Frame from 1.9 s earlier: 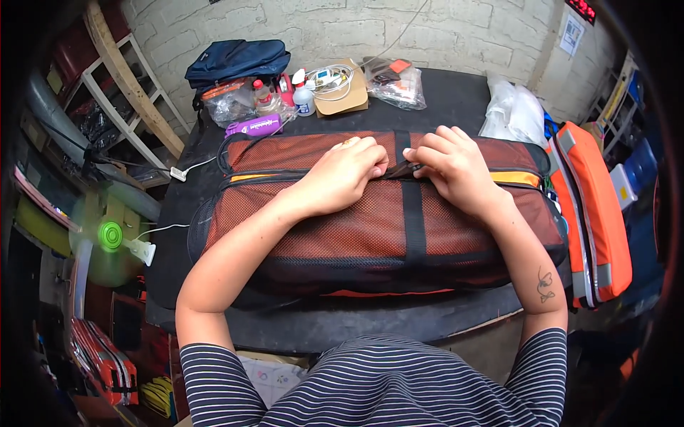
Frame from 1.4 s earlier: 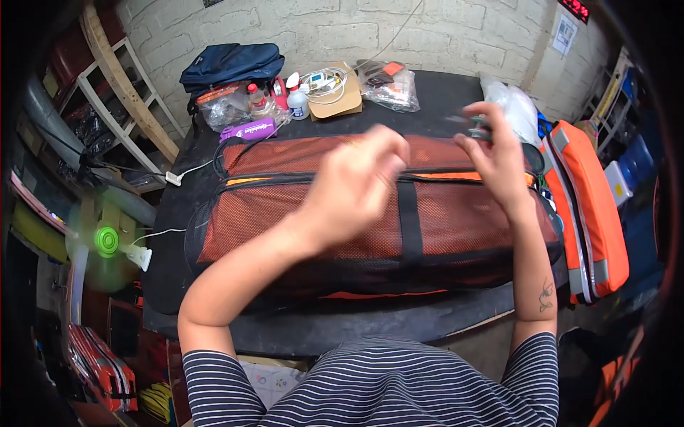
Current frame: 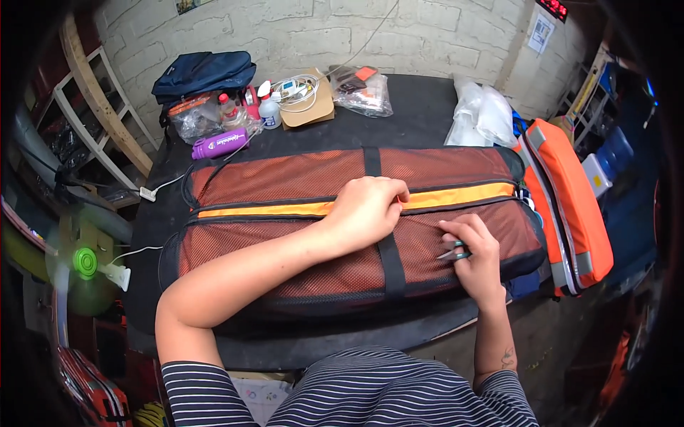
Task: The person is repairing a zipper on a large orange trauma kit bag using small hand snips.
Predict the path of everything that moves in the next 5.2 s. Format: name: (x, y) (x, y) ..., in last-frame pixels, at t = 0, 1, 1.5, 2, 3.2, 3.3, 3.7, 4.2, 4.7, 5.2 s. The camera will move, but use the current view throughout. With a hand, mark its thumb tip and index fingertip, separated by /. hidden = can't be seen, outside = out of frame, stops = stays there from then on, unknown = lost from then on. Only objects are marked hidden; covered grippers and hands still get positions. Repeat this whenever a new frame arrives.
small green-handled thread snips: (454, 251) (436, 218) (426, 215) (429, 216) (439, 215) (435, 215) (426, 213) (430, 231) (430, 238) (432, 227)
large orange and black mesh bag: (361, 231) (369, 224) (370, 225) (371, 223) stops
left hand: (394, 205)/(401, 197) (405, 210)/(415, 205) (405, 201)/(404, 201) (401, 202)/(403, 200) (403, 204)/(415, 202) (405, 206)/(411, 201) (403, 206)/(407, 196) (376, 233)/(389, 222) (398, 219)/(396, 209) (377, 195)/(390, 194)
right hand: (459, 246)/(446, 224) (445, 224)/(452, 221) (431, 222)/(441, 218) (435, 222)/(443, 218) (446, 220)/(454, 218) (441, 220)/(450, 220) (432, 221)/(441, 221) (433, 237)/(435, 211) (433, 242)/(433, 219) (429, 235)/(440, 215)

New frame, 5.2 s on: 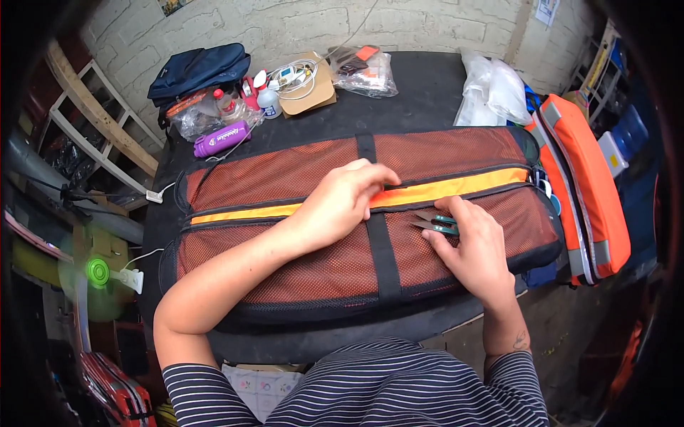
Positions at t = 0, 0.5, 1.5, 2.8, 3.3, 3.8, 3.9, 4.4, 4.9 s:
small green-handled thread snips: (436, 223) (425, 213) (400, 242) (386, 213) (410, 242) (387, 201) (388, 201) (387, 202) (391, 196)
large orange and black mesh bag: (363, 223) (363, 225) (358, 231) (344, 234) (336, 238) (333, 243) (339, 243) (348, 259) (349, 253)
left hand: (375, 190)/(389, 187) (388, 190)/(388, 190) (338, 236)/(347, 223) (287, 225)/(287, 219) (254, 233)/(254, 218) (251, 247)/(253, 235) (305, 273)/(301, 245) (338, 236)/(339, 227) (339, 217)/(342, 211)
right hand: (433, 231)/(445, 210) (425, 220)/(440, 215) (413, 251)/(399, 217) (399, 217)/(389, 198) (413, 221)/(404, 199) (384, 222)/(383, 200) (384, 225)/(384, 199) (379, 233)/(380, 199) (380, 229)/(386, 207)

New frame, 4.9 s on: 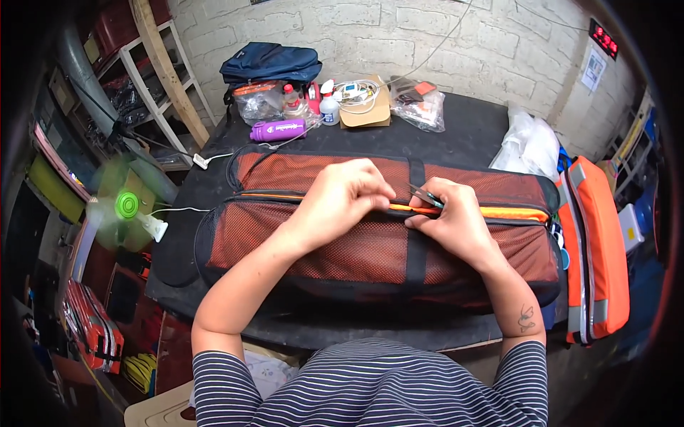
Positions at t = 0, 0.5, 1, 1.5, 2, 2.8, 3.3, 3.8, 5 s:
small green-handled thread snips: (426, 197) (436, 199) (418, 212) (414, 210) (400, 209) (385, 209) (384, 210) (436, 217) (392, 171)
left hand: (384, 202)/(387, 197) (378, 201)/(381, 198) (380, 199)/(381, 198) (373, 193)/(374, 193) (375, 194)/(374, 194) (358, 189)/(356, 189) (358, 189)/(357, 189) (359, 180)/(352, 179) (374, 172)/(369, 175)
right hand: (412, 223)/(420, 206) (425, 216)/(441, 182) (420, 216)/(426, 206) (415, 214)/(421, 204) (400, 212)/(407, 203) (389, 213)/(398, 204) (385, 214)/(393, 207) (432, 222)/(437, 201) (402, 179)/(393, 163)

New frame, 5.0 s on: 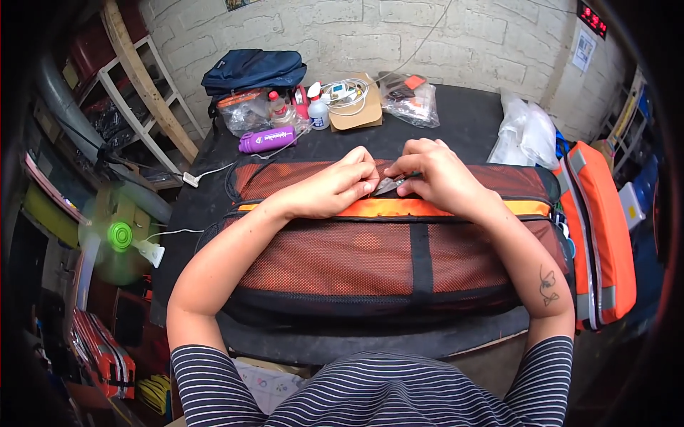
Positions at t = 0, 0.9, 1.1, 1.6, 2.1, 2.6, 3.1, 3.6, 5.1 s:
small green-handled thread snips: (393, 184) (398, 167) (426, 168) (406, 189) (431, 158) (419, 188) (473, 188) (488, 182) (479, 176)
large orange and black mesh bag: (387, 240) (388, 242) (389, 241) (390, 241) (389, 241) (389, 242) (390, 239) (402, 237) (411, 235)
left hand: (374, 187)/(368, 190) (369, 174)/(367, 177) (376, 204)/(386, 196) (382, 195)/(380, 190) (378, 210)/(393, 205) (386, 193)/(383, 190) (384, 206)/(394, 190) (418, 188)/(415, 182) (453, 196)/(455, 189)
right hand: (404, 191)/(393, 174) (410, 172)/(401, 159) (435, 177)/(426, 162) (418, 189)/(404, 179) (439, 167)/(435, 150) (431, 193)/(421, 177) (470, 201)/(472, 176) (483, 189)/(495, 173) (475, 188)/(492, 169)

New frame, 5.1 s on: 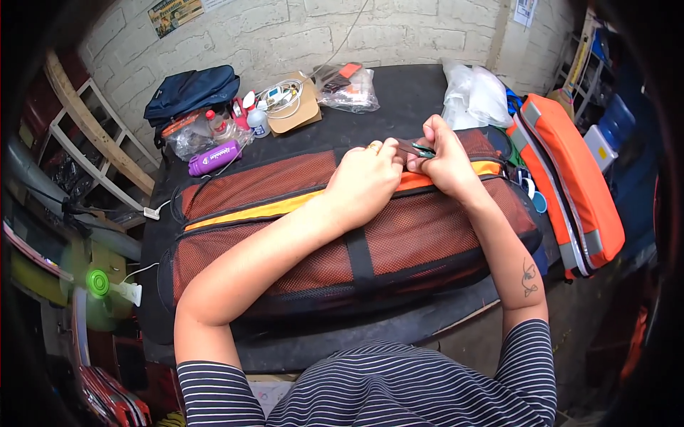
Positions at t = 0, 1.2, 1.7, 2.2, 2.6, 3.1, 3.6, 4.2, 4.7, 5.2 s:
small green-handled thread snips: (415, 149) (404, 154) (382, 155) (417, 190) (408, 220) (406, 242) (400, 241) (428, 179) (412, 204) (405, 201)
large orange and black mesh bag: (353, 225) (338, 226) (337, 228) (341, 232) (331, 238) (333, 242) (346, 235) stops
left hand: (387, 176)/(388, 168) (358, 149)/(354, 154) (361, 149)/(361, 161) (313, 207)/(318, 193) (317, 217)/(314, 218) (338, 236)/(341, 223) (395, 205)/(389, 201) (381, 197)/(379, 189) (381, 205)/(380, 205) (381, 202)/(379, 195)
right hand: (413, 162)/(426, 139) (411, 164)/(409, 149) (392, 164)/(388, 147) (420, 187)/(417, 177) (415, 200)/(405, 187) (419, 216)/(417, 208) (415, 220)/(412, 210) (428, 189)/(433, 169) (424, 213)/(428, 201) (414, 206)/(422, 205)

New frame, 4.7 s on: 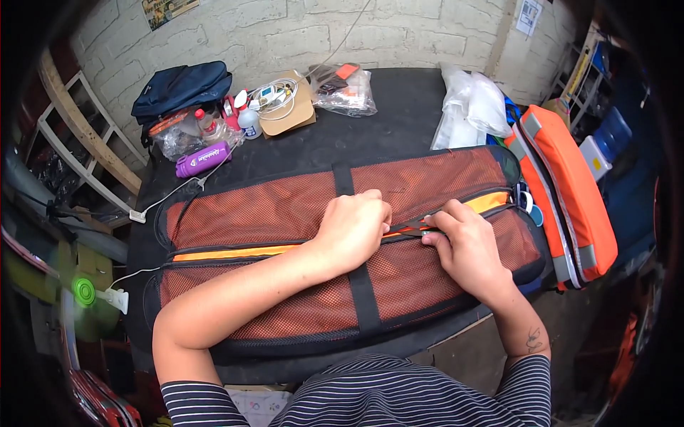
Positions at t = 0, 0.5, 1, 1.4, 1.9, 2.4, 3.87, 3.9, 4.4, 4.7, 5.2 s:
small green-handled thread snips: (417, 226) (410, 223) (410, 218) (386, 223) (408, 209) (397, 221) (353, 236) (353, 237) (412, 185) (413, 168) (416, 164)
large orange and black mesh bag: (347, 254) (346, 252) (345, 251) (344, 251) (337, 253) (333, 255) (322, 268) (322, 268) (328, 256) (334, 252) (337, 247)
left hand: (384, 225)/(382, 224) (383, 221)/(381, 213) (377, 210)/(377, 205) (365, 209)/(365, 203) (340, 193)/(323, 205) (298, 244)/(300, 235) (302, 259)/(298, 258) (302, 259)/(298, 258) (294, 219)/(296, 209) (306, 210)/(304, 204) (355, 183)/(357, 187)
right hand: (430, 236)/(435, 224) (420, 229)/(428, 227) (424, 224)/(434, 222) (396, 227)/(408, 225) (405, 218)/(417, 203) (404, 229)/(397, 212) (356, 241)/(369, 232) (356, 242)/(369, 232) (409, 208)/(414, 173) (416, 186)/(414, 156) (412, 182)/(422, 151)

